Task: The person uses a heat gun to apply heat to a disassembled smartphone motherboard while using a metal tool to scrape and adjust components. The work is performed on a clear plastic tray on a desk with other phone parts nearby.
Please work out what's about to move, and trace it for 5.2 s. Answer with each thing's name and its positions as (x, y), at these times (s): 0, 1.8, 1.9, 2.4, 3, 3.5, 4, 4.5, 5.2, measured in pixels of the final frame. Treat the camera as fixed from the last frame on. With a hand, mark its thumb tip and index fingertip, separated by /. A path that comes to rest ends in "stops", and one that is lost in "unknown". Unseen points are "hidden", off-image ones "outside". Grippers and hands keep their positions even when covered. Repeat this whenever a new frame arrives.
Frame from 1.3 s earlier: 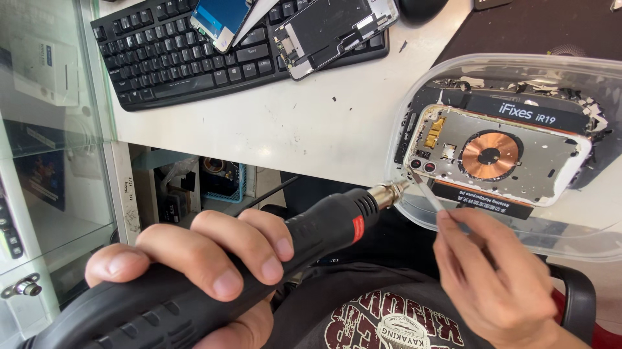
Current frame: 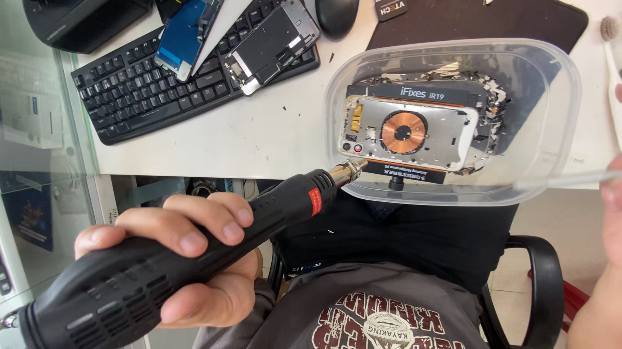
black heat gun: (190, 247) (150, 254) (156, 250) (157, 231) (153, 230) (147, 230) (144, 230) (145, 233) (146, 239)
silver metal scraping tool: hidden (513, 136) (506, 132) (474, 129) (454, 119) (454, 118) (438, 116) (436, 112) (410, 68)
left hand: (175, 309)/(116, 239) (114, 330)/(60, 256) (111, 333)/(57, 259) (122, 305)/(50, 245) (117, 300)/(29, 241) (115, 300)/(26, 240) (116, 298)/(24, 238) (118, 299)/(23, 241) (127, 289)/(33, 244)

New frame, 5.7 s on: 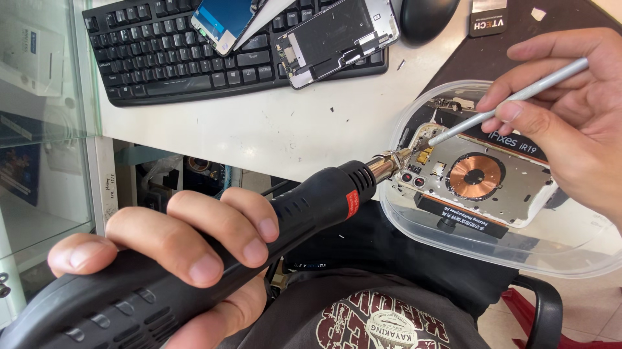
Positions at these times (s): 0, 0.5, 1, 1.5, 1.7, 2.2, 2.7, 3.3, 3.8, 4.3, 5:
silver metal scraping tool: (501, 107) (498, 109) (492, 106) (486, 100) (479, 98) (490, 116) (480, 118) (482, 181) (477, 197) (473, 199) (423, 220)
left hand: (204, 329)/(93, 243) (211, 330)/(105, 243) (211, 327)/(104, 239) (206, 333)/(114, 228) (205, 332)/(122, 222) (204, 333)/(115, 222) (203, 334)/(105, 228) (205, 333)/(110, 227) (205, 333)/(114, 225) (203, 335)/(118, 228) (234, 331)/(149, 217)
right hand: (508, 103)/(527, 48) (506, 105)/(524, 51) (499, 98)/(513, 45) (489, 95)/(503, 42) (489, 96)/(498, 43) (492, 113)/(513, 48) (485, 113)/(503, 56) (495, 186)/(491, 164) (486, 206)/(486, 189) (482, 209)/(481, 192) (426, 244)/(426, 228)

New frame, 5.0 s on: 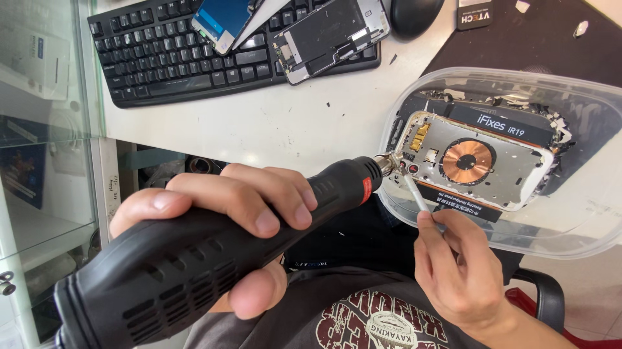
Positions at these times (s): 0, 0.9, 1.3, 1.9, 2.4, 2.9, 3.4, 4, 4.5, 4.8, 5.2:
black heat gun: (237, 238) (262, 251) (257, 251) (258, 249) (256, 247) (253, 245) stops
silver metal scraping tool: (424, 208) (429, 206) (436, 205) (441, 206) (441, 208) (438, 205) (437, 204) (441, 203) (445, 197) (444, 198) (436, 200)
left hand: (250, 298)/(165, 193) (292, 314)/(196, 216) (286, 317)/(193, 219) (288, 315)/(196, 212) (285, 311)/(193, 211) (291, 281)/(173, 216) (276, 290)/(181, 208) (271, 309)/(178, 212) (273, 303)/(181, 209) (278, 299)/(180, 206) (279, 299)/(177, 207)
right hand: (428, 232)/(428, 216) (434, 224)/(436, 216) (439, 218)/(443, 210) (445, 212)/(448, 206) (444, 211)/(451, 206) (443, 213)/(450, 206) (442, 214)/(448, 206) (446, 210)/(447, 206) (449, 206)/(453, 193) (447, 204)/(454, 193) (440, 206)/(440, 199)

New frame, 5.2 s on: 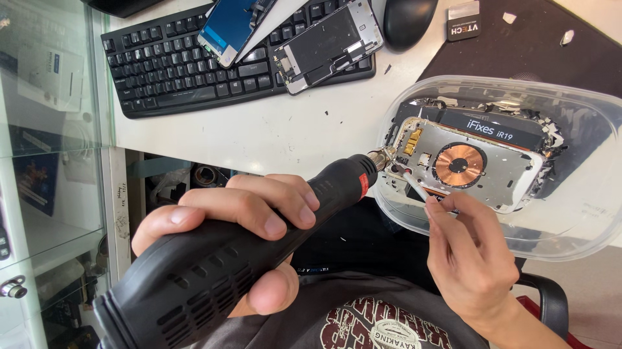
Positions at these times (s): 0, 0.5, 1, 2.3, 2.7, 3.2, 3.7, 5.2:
silver metal scraping tool: (431, 203) (436, 205) (436, 203) (436, 201) (438, 199) (442, 201) (510, 155) (478, 115)
left hand: (272, 291)/(179, 208) (278, 286)/(181, 207) (279, 285)/(180, 208) (280, 280)/(175, 207) (279, 281)/(177, 210) (291, 274)/(187, 208) (293, 278)/(194, 213) (251, 294)/(164, 199)
right hand: (435, 208)/(435, 201) (436, 208)/(439, 200) (438, 208)/(439, 201) (438, 208)/(439, 196) (439, 208)/(436, 190) (442, 208)/(444, 192) (515, 159)/(547, 118) (480, 106)/(504, 71)

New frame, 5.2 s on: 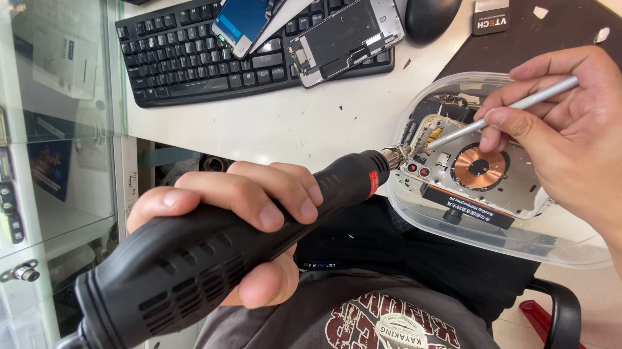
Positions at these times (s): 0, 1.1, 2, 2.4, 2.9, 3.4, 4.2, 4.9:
black heat gun: (243, 233) (237, 232) (243, 234) (257, 239) stops
silver metal scraping tool: (497, 116) (490, 109) (480, 110) (479, 121) (474, 129) (489, 160) (474, 179) (465, 147)
left hand: (256, 292)/(170, 190) (244, 302)/(166, 199) (258, 291)/(178, 192) (290, 288)/(205, 205) (294, 270)/(205, 199) (283, 265)/(194, 190) (285, 263)/(192, 191) (290, 261)/(198, 186)
right hand: (499, 107)/(527, 70) (493, 100)/(515, 56) (483, 105)/(497, 68) (478, 117)/(496, 86) (474, 125)/(484, 99) (483, 159)/(497, 146) (496, 181)/(486, 172) (482, 149)/(478, 140)

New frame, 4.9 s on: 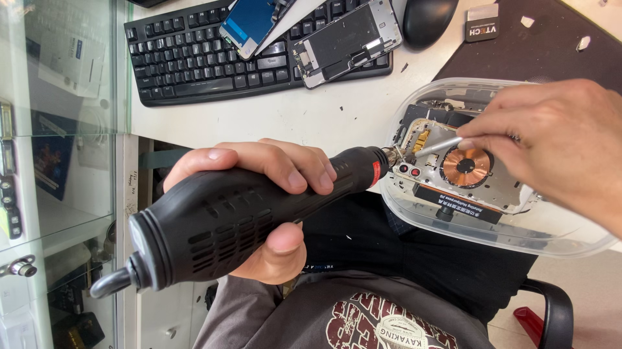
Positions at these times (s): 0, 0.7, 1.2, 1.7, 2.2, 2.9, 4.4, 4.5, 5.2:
silver metal scraping tool: (459, 140) (459, 180) (460, 183) (460, 179) (458, 146) (459, 163) (458, 170) (458, 176) (457, 176)
left hand: (293, 222)/(209, 150) (287, 220)/(207, 150) (290, 221)/(209, 151) (292, 223)/(210, 150) (286, 226)/(210, 149) (289, 236)/(206, 157) (282, 226)/(207, 154) stops
right hand: (475, 141)/(471, 133) (471, 184)/(470, 175) (475, 193)/(465, 176) (479, 192)/(462, 176) (477, 144)/(464, 143) (472, 169)/(462, 158) (465, 176)/(465, 170) (462, 179)/(463, 173) (470, 180)/(465, 168)

